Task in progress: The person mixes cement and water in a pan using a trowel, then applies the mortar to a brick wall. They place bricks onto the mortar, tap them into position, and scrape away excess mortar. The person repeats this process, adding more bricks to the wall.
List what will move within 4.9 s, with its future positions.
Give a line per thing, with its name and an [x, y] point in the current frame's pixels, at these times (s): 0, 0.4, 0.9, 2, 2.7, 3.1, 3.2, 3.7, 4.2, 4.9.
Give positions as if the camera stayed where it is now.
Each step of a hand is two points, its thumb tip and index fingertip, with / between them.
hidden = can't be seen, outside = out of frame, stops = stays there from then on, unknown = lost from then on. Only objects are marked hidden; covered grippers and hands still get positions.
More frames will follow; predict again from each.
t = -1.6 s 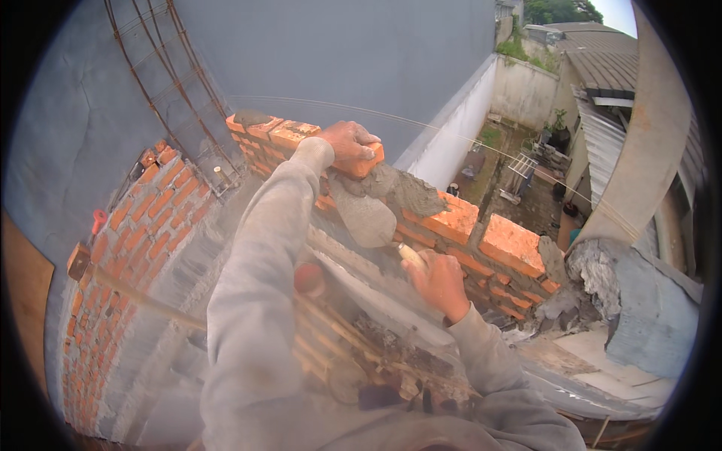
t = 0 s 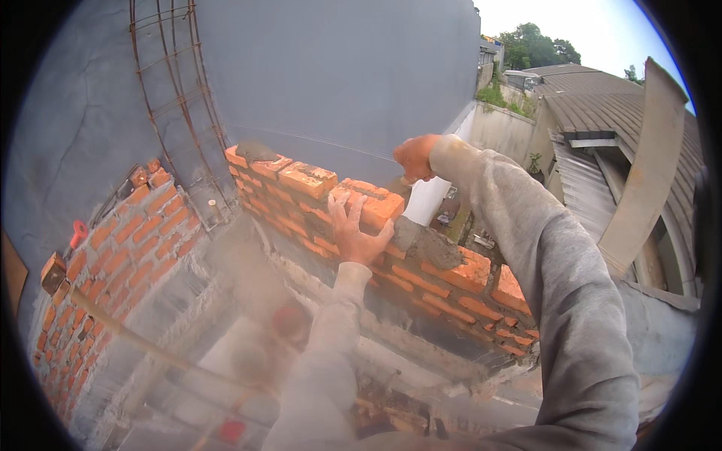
steel trowel with wooden handle: [399, 188] [356, 157] [372, 166] [550, 224] [507, 186] [478, 174] [437, 169] [418, 162] [465, 172] [425, 170]
left hand: [386, 221]/[368, 198] [389, 219]/[370, 196] [388, 222]/[341, 189] [351, 216]/[369, 178] [326, 190]/[344, 185] [325, 194]/[356, 181] [325, 194]/[357, 181] [324, 198]/[351, 176] [323, 194]/[352, 179] [321, 196]/[344, 174]
right hand: [412, 177]/[422, 171] [383, 150]/[400, 149] [410, 168]/[427, 172] [487, 226]/[484, 216] [439, 164]/[447, 160] [408, 165]/[413, 162] [390, 167]/[395, 162] [366, 168]/[371, 160] [407, 163]/[411, 159] [374, 174]/[380, 167]

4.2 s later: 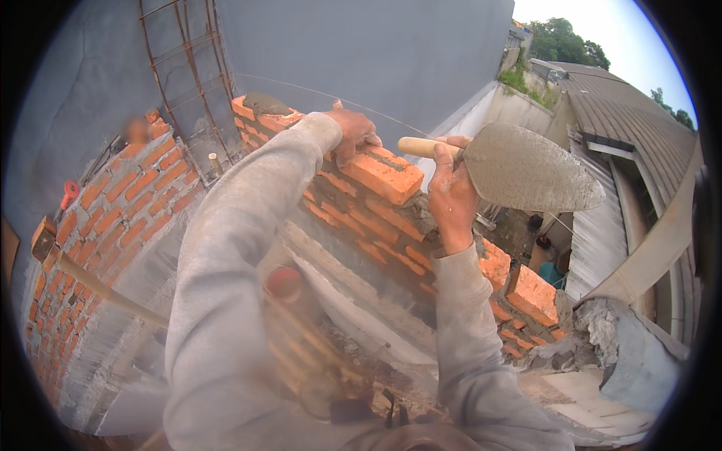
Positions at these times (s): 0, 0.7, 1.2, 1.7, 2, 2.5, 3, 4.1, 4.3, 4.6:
steel trowel with wooden handle: [508, 165] [461, 153] [458, 288] [401, 175] [360, 106] [340, 113] [329, 117] [413, 72] [502, 198] [528, 236]
left hand: [338, 161]/[372, 148] [335, 163]/[363, 142] [317, 117]/[325, 91] [312, 135]/[293, 136] [314, 130]/[300, 129] [313, 133]/[302, 128] [312, 133]/[304, 126] [309, 132]/[293, 133] [308, 132]/[292, 133] [308, 176]/[299, 168]
right hand: [444, 142]/[448, 138] [403, 148]/[410, 141] [418, 315]/[415, 309] [425, 217]/[421, 200] [385, 139]/[382, 115] [364, 133]/[370, 120] [363, 133]/[364, 126] [443, 159]/[452, 131] [490, 293]/[489, 277] [531, 312]/[542, 287]

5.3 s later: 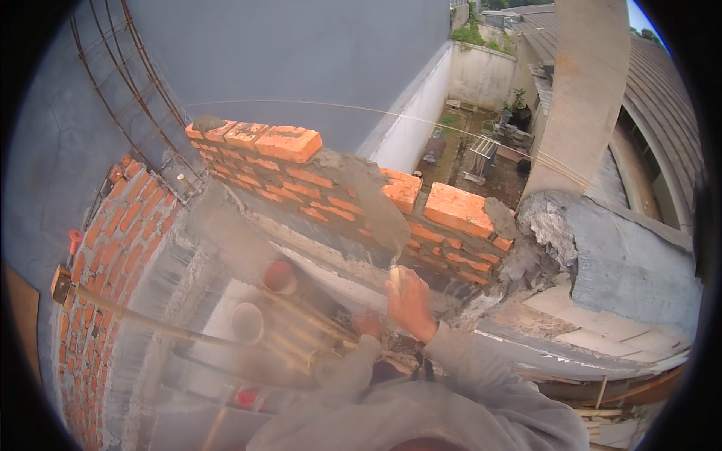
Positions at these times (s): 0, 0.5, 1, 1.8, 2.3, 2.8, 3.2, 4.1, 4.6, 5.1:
steel trowel with wooden handle: [388, 229] [372, 155] [399, 174] [394, 172] [432, 328] [368, 355] [332, 372] [328, 376] [342, 374] [350, 378]
left hand: [375, 307]/[373, 305] [362, 334]/[356, 327] [350, 345]/[345, 339] [363, 368]/[357, 364] [345, 386]/[345, 387] [387, 379]/[391, 381] [397, 379]/[399, 379] [401, 376]/[402, 374] stops
right hand: [388, 284]/[393, 271] [423, 216]/[419, 195] [461, 218]/[458, 208] [432, 206]/[429, 200] [433, 345]/[434, 337] [392, 360]/[388, 357] [337, 368]/[337, 368] [339, 378]/[341, 378] [361, 379]/[360, 375] [363, 384]/[367, 377]

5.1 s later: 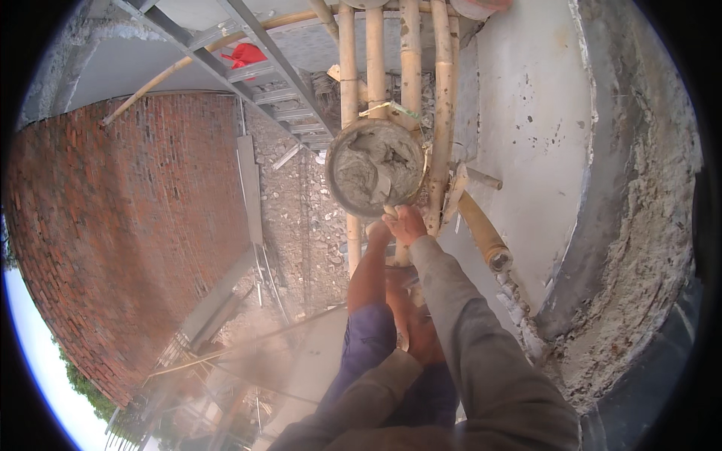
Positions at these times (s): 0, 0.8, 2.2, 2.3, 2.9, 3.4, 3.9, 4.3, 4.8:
steel trowel with wooden handle: [382, 189] hidden hidden hidden hidden hidden hidden [532, 450] [511, 414]
left hand: [442, 311]/[445, 307] [459, 304]/[471, 300] unknown
right hand: [386, 221]/[399, 218] outside unknown

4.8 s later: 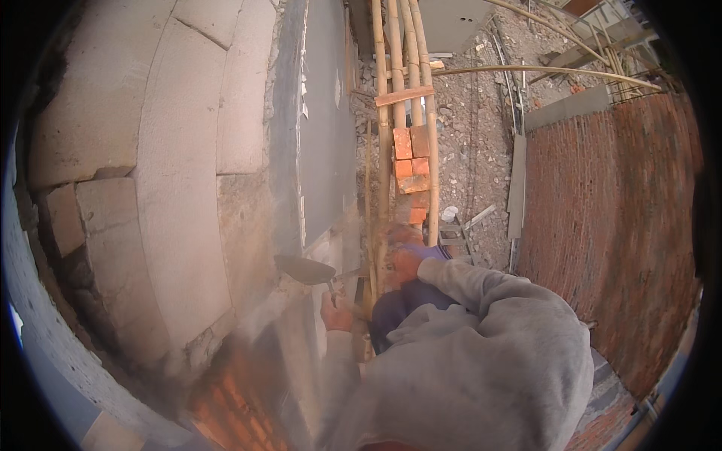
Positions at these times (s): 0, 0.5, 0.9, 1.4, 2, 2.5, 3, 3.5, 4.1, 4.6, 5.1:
steel trowel with wooden handle: [312, 273] hidden hidden hidden hidden hidden hidden hidden outside outside outside
pale stained orange brick: [414, 184] [410, 184] [400, 204] [351, 285] outside outside outside outside outside outside outside
left hand: [340, 296]/[340, 290] [358, 332]/[357, 330] [359, 355]/[360, 358] [349, 354]/[348, 354] [377, 350]/[379, 345] [406, 368]/[407, 363] [413, 372]/[414, 368] [391, 425]/[386, 422] outside outside outside
right hand: [390, 279]/[392, 264] [427, 192]/[421, 176] [407, 218]/[404, 203] [372, 297]/[346, 266] [282, 448]/outside outside outside outside outside outside outside

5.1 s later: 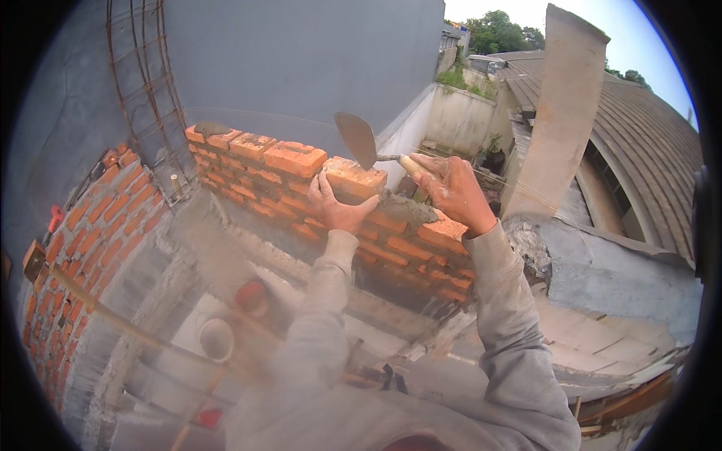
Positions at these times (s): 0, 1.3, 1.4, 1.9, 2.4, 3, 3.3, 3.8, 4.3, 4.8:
steel trowel with wooden handle: [365, 147] [368, 201] [355, 253] [375, 232] [430, 330] [399, 233] [340, 124] [316, 129] [414, 293] [433, 347]
pale stained orange brick: [354, 178] [347, 173] [347, 173] [368, 184] [352, 176] [352, 176] [352, 176] [352, 176] [361, 181] [370, 181]
left hand: [374, 199]/[323, 171] [289, 139]/[288, 130] [324, 139]/[326, 127] [372, 186]/[384, 174] [253, 156]/[251, 139] [300, 247]/[295, 243] [292, 178]/[288, 158] [288, 176]/[295, 161] [351, 202]/[360, 169] [375, 184]/[387, 159]
right hand: [420, 176]/[416, 158] [399, 247]/[384, 258] [377, 293]/[374, 297] [385, 276]/[387, 287] [433, 374]/[435, 372] [434, 298]/[427, 275] [381, 177]/[377, 152] [347, 148]/[349, 132] [437, 344]/[438, 338] [450, 386]/[452, 376]

